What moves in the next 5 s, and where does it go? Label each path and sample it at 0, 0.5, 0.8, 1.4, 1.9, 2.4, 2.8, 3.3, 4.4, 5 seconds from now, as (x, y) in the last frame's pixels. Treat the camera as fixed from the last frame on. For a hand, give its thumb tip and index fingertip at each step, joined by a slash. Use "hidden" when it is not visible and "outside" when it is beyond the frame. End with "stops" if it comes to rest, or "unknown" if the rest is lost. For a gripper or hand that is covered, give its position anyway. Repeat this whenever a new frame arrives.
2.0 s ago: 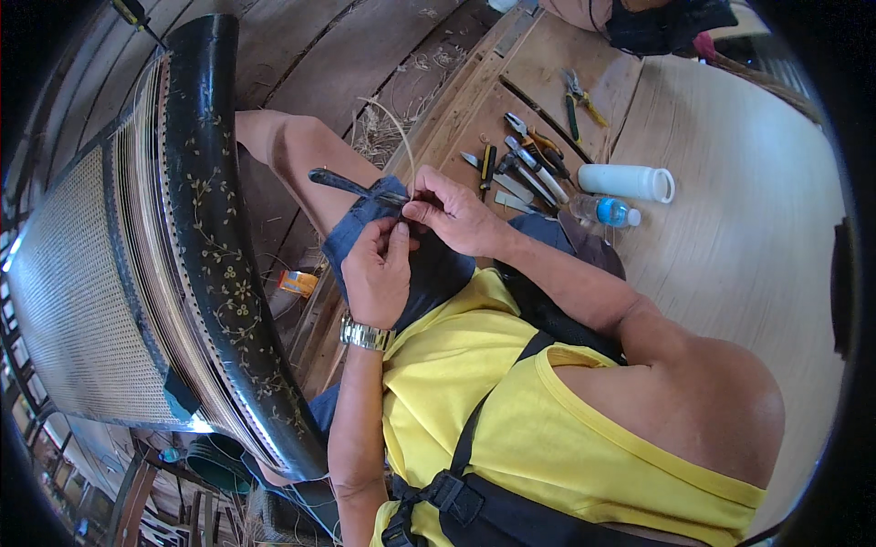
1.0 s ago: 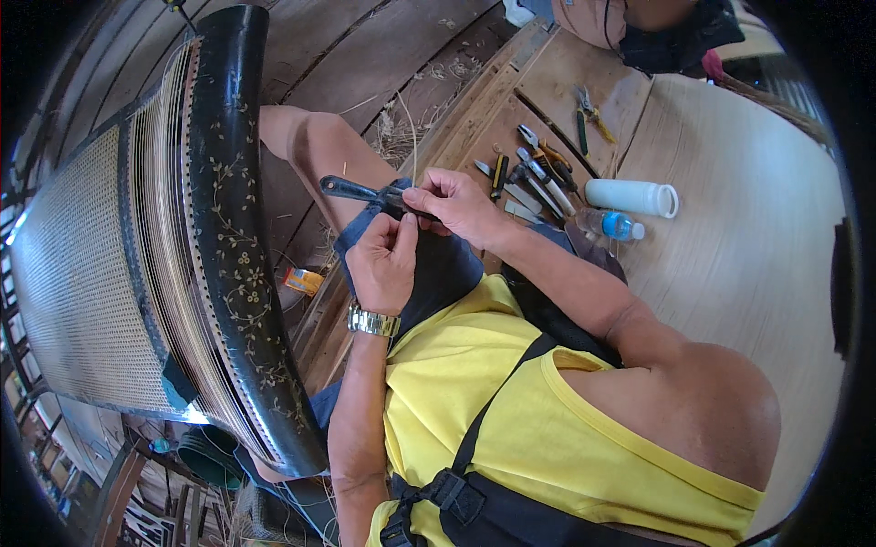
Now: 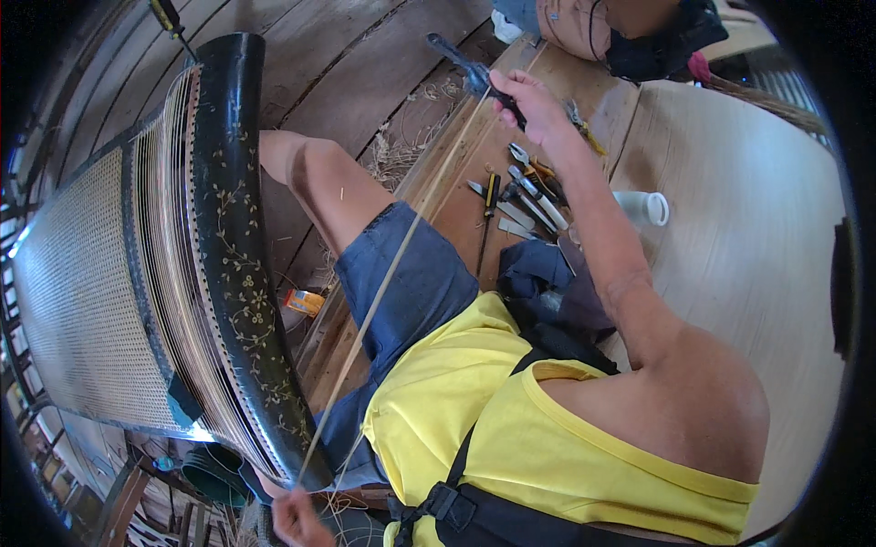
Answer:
black-handled cane shaving tool: (476, 78) (504, 209) (507, 231) hidden hidden hidden hidden hidden hidden hidden
long rattan cane strand: (389, 278) (350, 496) (321, 476) (263, 425) (248, 428) (258, 444) (245, 474) (220, 462) (206, 487) (125, 336)
blue sponge: (183, 401) (183, 401) (183, 401) (183, 401) (183, 401) (183, 401) (183, 401) (183, 401) (152, 511) (99, 243)
left hand: (292, 493)/(298, 489) (201, 244)/(196, 225) (227, 469)/(234, 449) (284, 513)/(294, 507) (309, 512)/(318, 508) (322, 513)/(329, 512) (248, 499)/(223, 494) (273, 494)/(276, 488) (176, 497)/(162, 491) outside
right hand: (492, 76)/(502, 90) (517, 197)/(520, 204) (517, 201)/(519, 198) (250, 349)/(254, 335) (191, 312)/(191, 302) (186, 342)/(186, 338) (239, 466)/(237, 461) (166, 402)/(164, 393) (170, 509)/(151, 491) (110, 219)/(98, 220)

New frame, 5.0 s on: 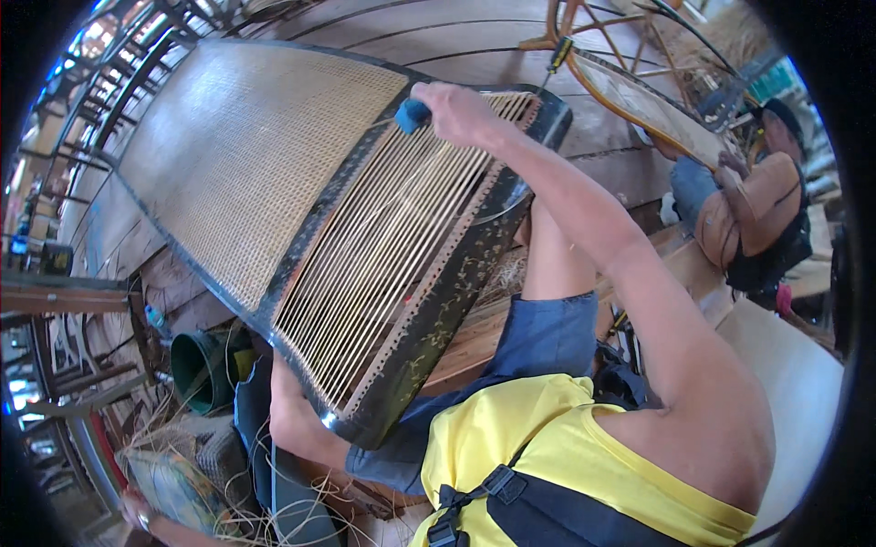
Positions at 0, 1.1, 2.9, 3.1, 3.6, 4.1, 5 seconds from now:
long rattan cane strand: (328, 185) (218, 342) (246, 371) (217, 376) (264, 429) (266, 396) (408, 259)
blue sponge: (412, 115) (452, 61) (384, 165) (320, 240) (330, 222) stops
left hand: (114, 492)/(114, 487) (158, 471)/(157, 466) (169, 518)/(167, 514) (161, 491)/(157, 488) outside (172, 493)/(173, 488) (148, 458)/(150, 448)
right hand: (424, 112)/(411, 102) (498, 52)/(479, 40) (396, 194)/(378, 150) (319, 266)/(300, 230) (228, 370)/(201, 328) (368, 306)/(372, 306) (517, 161)/(523, 157)

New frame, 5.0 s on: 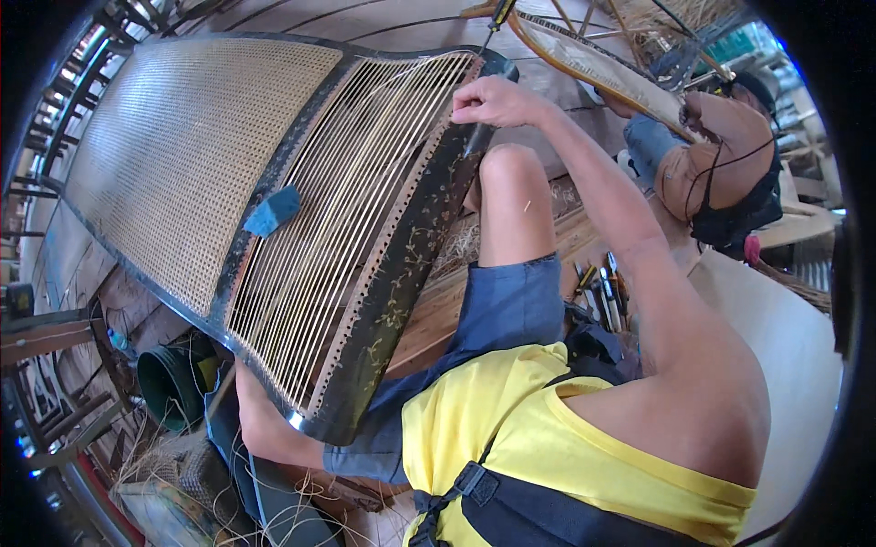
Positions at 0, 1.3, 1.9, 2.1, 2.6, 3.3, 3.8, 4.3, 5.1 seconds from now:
long rattan cane strand: (349, 239) (282, 283) (306, 341) (299, 311) (297, 316) (295, 311) (249, 244) (310, 272) (277, 345)
left hand: (134, 497)/(133, 486) (258, 373)/(264, 377) (280, 370)/(283, 370) (257, 398)/(261, 399) (255, 407)/(261, 409) (269, 411)/(272, 408) (271, 238)/(270, 237) (116, 459)/(108, 449) (173, 484)/(155, 463)
right hand: (455, 122)/(461, 119) (301, 189)/(303, 194) (329, 305)/(324, 301) (348, 226)/(352, 226) (352, 224)/(359, 220) (338, 204)/(347, 202) (292, 239)/(269, 242) (404, 162)/(402, 169) (319, 275)/(314, 277)

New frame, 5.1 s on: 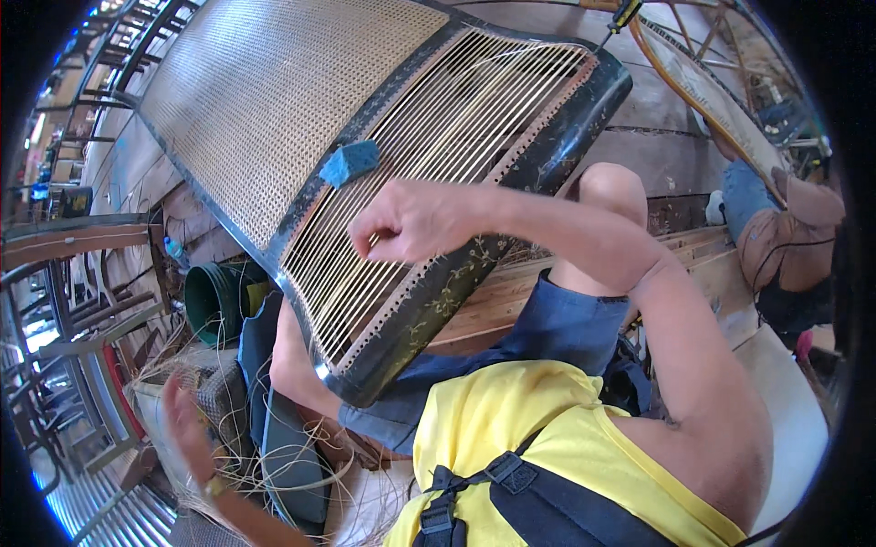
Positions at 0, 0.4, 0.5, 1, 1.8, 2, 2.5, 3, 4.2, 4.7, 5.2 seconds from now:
long rattan cane strand: (322, 308) (380, 228) (398, 218) (412, 191) (446, 283) (441, 293) (440, 291) (540, 327) (450, 340) (457, 343) (446, 345)
flat steel knife with pale handle: hidden hidden hidden hidden (700, 325) hidden hidden hidden (409, 303) (450, 299) (727, 199)
left hand: (190, 410)/(178, 387) (316, 289)/(324, 295) (313, 291)/(320, 297) (350, 336)/(356, 341) (436, 189)/(436, 185) (411, 190)/(411, 184) (344, 190)/(360, 178) (479, 245)/(482, 254) (400, 301)/(401, 301) (418, 317)/(415, 317) (380, 348)/(380, 352)
right hand: (376, 255)/(371, 255) (437, 179)/(443, 178) (466, 166)/(469, 167) (493, 93)/(498, 98) (551, 136)/(567, 138) (651, 219)/(653, 215) (659, 343)/(662, 345) (666, 346)/(671, 339) (410, 277)/(403, 279) (447, 277)/(437, 278) (719, 173)/(718, 174)

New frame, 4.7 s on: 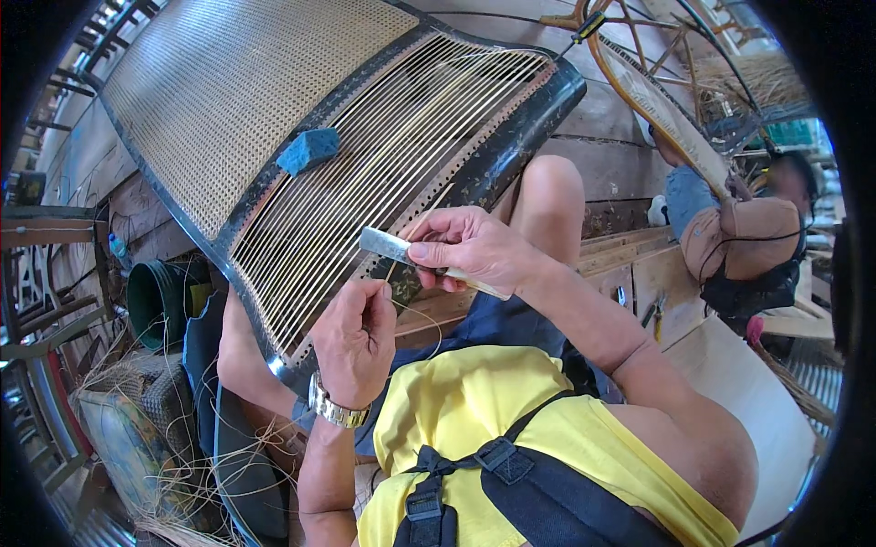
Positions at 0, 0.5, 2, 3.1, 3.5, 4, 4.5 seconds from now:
long rattan cane strand: (424, 317) (410, 323) (340, 319) (329, 276) (454, 224) (550, 222) (558, 148)
blue sponge: (308, 150) (308, 150) (297, 143) (283, 168) (283, 157) stops
flat steel knife with pale handle: (427, 260) (675, 189) hidden hidden hidden hidden hidden
left hand: (384, 291)/(381, 291) (342, 327)/(341, 333) (194, 294)/(198, 288) (261, 226)/(270, 229) (374, 148)/(373, 152) (429, 51)/(435, 45) (496, 66)/(487, 74)
right hand: (414, 250)/(403, 252) (667, 169)/(666, 170) (299, 163)/(294, 141) (275, 163)/(274, 145) (367, 116)/(361, 118) (471, 70)/(465, 80) (541, 40)/(535, 45)

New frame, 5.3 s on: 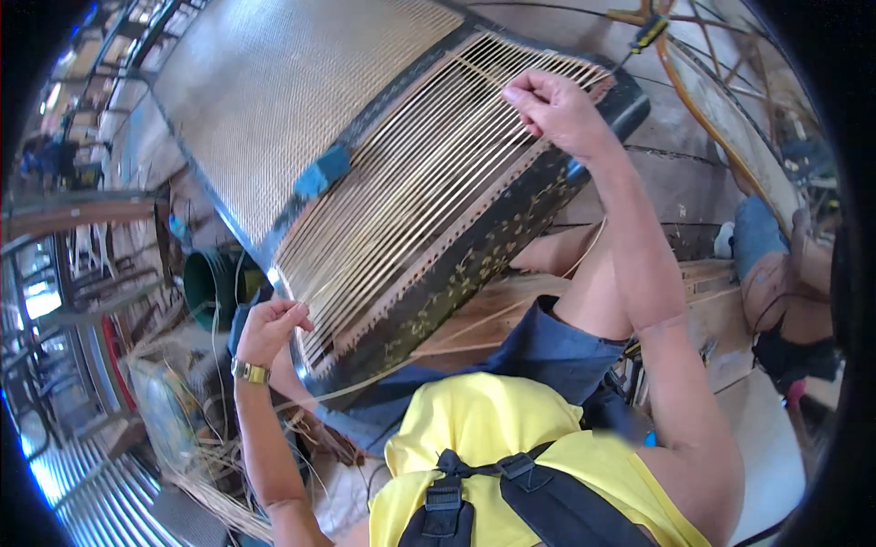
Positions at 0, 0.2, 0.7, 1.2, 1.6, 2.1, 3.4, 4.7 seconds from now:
long rattan cane strand: (438, 339) (419, 349) (361, 398) (292, 372) (288, 381) (297, 365) (316, 330) (250, 401)
left hand: (302, 306)/(307, 313) (307, 339)/(310, 347) (288, 363)/(296, 369) (262, 365)/(268, 364) (262, 378)/(266, 367) (288, 364)/(290, 355) (319, 348)/(313, 338) (168, 417)/(160, 396)
right hand: (506, 93)/(507, 102) (481, 106)/(481, 111) (396, 241)/(393, 244) (303, 370)/(307, 372) (306, 378)/(314, 384) (300, 371)/(294, 366) (324, 328)/(321, 327) (346, 385)/(336, 376)

